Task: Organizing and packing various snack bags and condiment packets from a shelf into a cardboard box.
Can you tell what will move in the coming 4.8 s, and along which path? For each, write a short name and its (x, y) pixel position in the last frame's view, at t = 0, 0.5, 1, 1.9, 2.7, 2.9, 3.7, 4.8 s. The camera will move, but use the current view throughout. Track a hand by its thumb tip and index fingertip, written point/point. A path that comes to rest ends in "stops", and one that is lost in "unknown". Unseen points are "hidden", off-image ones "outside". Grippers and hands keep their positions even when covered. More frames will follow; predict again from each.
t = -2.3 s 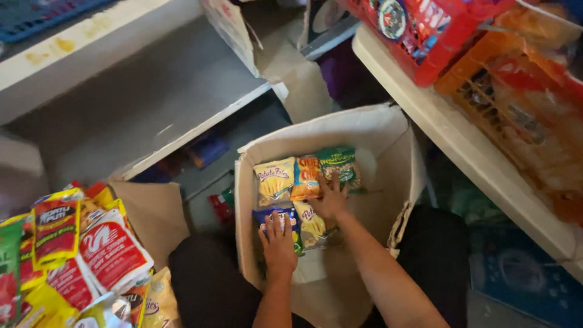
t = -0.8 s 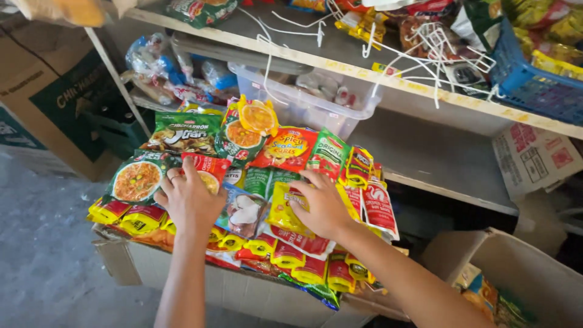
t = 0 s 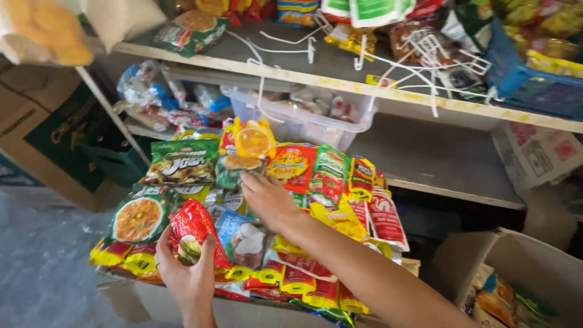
red instant noodle pack: (196, 235) (336, 201) outside outside outside outside outside outside
green pancit canton noodle pack: (239, 168) (377, 201) outside outside outside stops
left hand: (210, 235)/(171, 224) (343, 220)/(310, 188) outside/(551, 296) outside/(489, 321) outside outside outside outside/(488, 317)
right hand: (255, 202)/(245, 185) (381, 227)/(392, 189) outside outside outside outside outside outside

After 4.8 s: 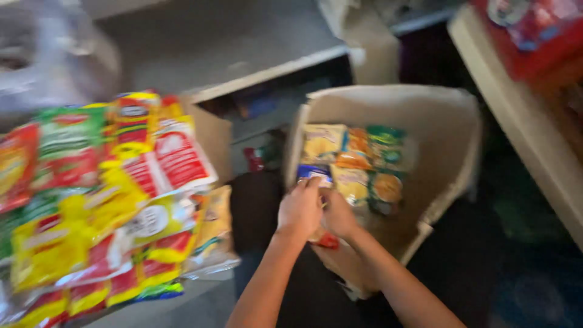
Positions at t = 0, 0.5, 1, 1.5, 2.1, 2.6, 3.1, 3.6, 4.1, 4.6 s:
green pancit canton noodle pack: hidden outside outside outside outside (384, 182) (377, 186) (402, 209) (401, 218) (409, 230)
yellow instant noodle pack: hidden outside outside outside (185, 108) (392, 227) (371, 233) (365, 226) (359, 219) (359, 219)
open cardboard packing box: (383, 182) (383, 182) (383, 182) (383, 182) (383, 182) (383, 182) (383, 182) (377, 162) (364, 177) (382, 181)
left hand: (315, 197)/(314, 184) (54, 222)/(18, 215) outside outside (2, 224)/outside (386, 212)/(355, 160) (374, 214)/(351, 169) (386, 232)/(399, 194) (382, 233)/(405, 209) (378, 220)/(397, 193)
right hand: (311, 205)/(311, 198) (105, 200)/(87, 183) outside outside (236, 105)/(208, 73) (383, 214)/(377, 200) (369, 220)/(367, 210) (444, 211)/(437, 184) (426, 211)/(422, 201) (427, 219)/(429, 213)

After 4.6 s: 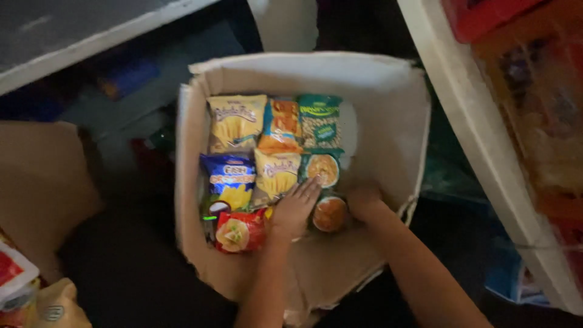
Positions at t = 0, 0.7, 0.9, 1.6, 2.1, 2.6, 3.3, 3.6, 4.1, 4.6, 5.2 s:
green pancit canton noodle pack: (332, 212) (331, 210) (332, 211) (344, 220) stops
yellow instant noodle pack: (277, 220) (277, 220) (277, 220) (277, 220) (277, 220) (277, 220) (300, 233) (296, 235) (301, 235) (298, 240) (298, 240)
open cardboard packing box: (301, 178) (301, 178) (301, 178) (295, 185) (301, 179) (297, 179) (301, 173) (298, 171) (301, 177) (299, 187) (307, 195)
left hand: (299, 214)/(316, 180) (303, 203)/(326, 187) (305, 205)/(323, 189) (231, 304)/(229, 253) (192, 272)/(181, 270) (192, 256)/(190, 256) (291, 228)/(305, 226) (287, 229)/(303, 227) (302, 247)/(302, 230) (281, 297)/(280, 286) (250, 244)/(257, 226)
right hand: (349, 198)/(351, 189) (334, 196)/(336, 191) (333, 197)/(334, 190) (364, 289)/(354, 246) (384, 257)/(399, 249) (353, 286)/(329, 260) (340, 282)/(342, 277) (334, 263)/(338, 261) (344, 292)/(342, 277) (345, 311)/(342, 296) (244, 285)/(244, 264)

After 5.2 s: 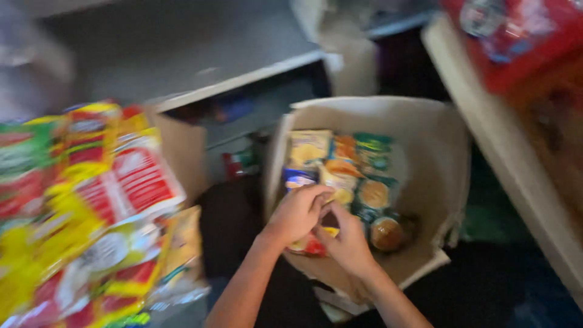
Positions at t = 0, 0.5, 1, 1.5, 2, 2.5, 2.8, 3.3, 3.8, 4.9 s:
yellow Eggnog cookies packet: hidden outside outside outside (172, 222) hidden hidden hidden (426, 199) hidden
yellow Eggnog cookies packet: hidden (31, 249) (43, 240) (67, 272) (220, 229) (402, 186) (405, 201) (406, 176) (406, 162) (404, 163)
left hand: (322, 201)/(327, 192) (73, 259)/(53, 245) (25, 277)/outside (19, 306)/outside (192, 218)/(195, 210) (363, 216)/(365, 188) (370, 217)/(371, 201) (373, 209)/(371, 195) (372, 190)/(373, 172) (355, 207)/(361, 191)
right hand: (313, 231)/(315, 218) (152, 240)/(144, 224) (77, 229)/(107, 207) (104, 265)/(97, 234) (237, 215)/(238, 193) (403, 185)/(420, 175) (406, 196)/(417, 189) (417, 170)/(436, 160) (394, 179)/(402, 160) (378, 182)/(394, 169)

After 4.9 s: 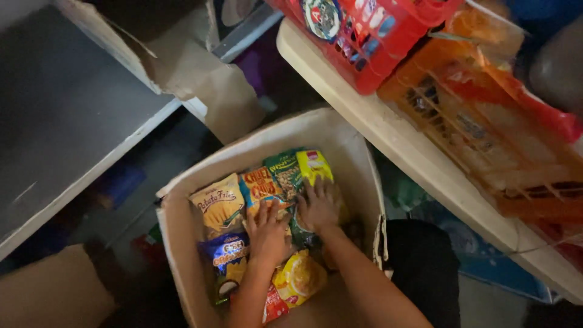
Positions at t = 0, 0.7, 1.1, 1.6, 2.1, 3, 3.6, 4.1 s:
red Spicy Seafood Curls bag: outside outside outside outside outside outside (309, 321) (329, 230)
green Mang Juan chicharron bag: outside outside outside outside outside outside outside (265, 256)
left hand: (286, 239)/(286, 218) outside outside outside outside outside outside (252, 276)/(251, 263)
right hand: (300, 196)/(309, 176) outside/(167, 318) outside outside outside outside outside/(291, 313) (335, 235)/(341, 217)

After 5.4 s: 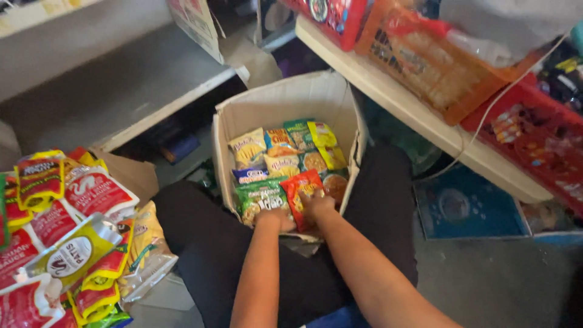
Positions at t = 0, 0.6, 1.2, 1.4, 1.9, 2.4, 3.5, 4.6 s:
red and white soy sauce pouch: (27, 305) (27, 305) (27, 305) (27, 305) outside outside (57, 289) (223, 210)
yellow patis fish sauce pouch: (75, 255) (75, 255) (75, 255) (75, 255) (69, 275) (73, 273) (167, 201) hidden
left hand: (293, 227)/(289, 212) (276, 193)/(268, 165) (36, 307)/outside outside (50, 323)/outside outside outside (228, 216)/(214, 195)
right hand: (304, 221)/(300, 190) (281, 190)/(282, 164) (156, 216)/(151, 193) (128, 232)/(124, 206) (88, 266)/(88, 225) (93, 277)/(87, 248) (199, 212)/(209, 193) (262, 210)/(265, 205)

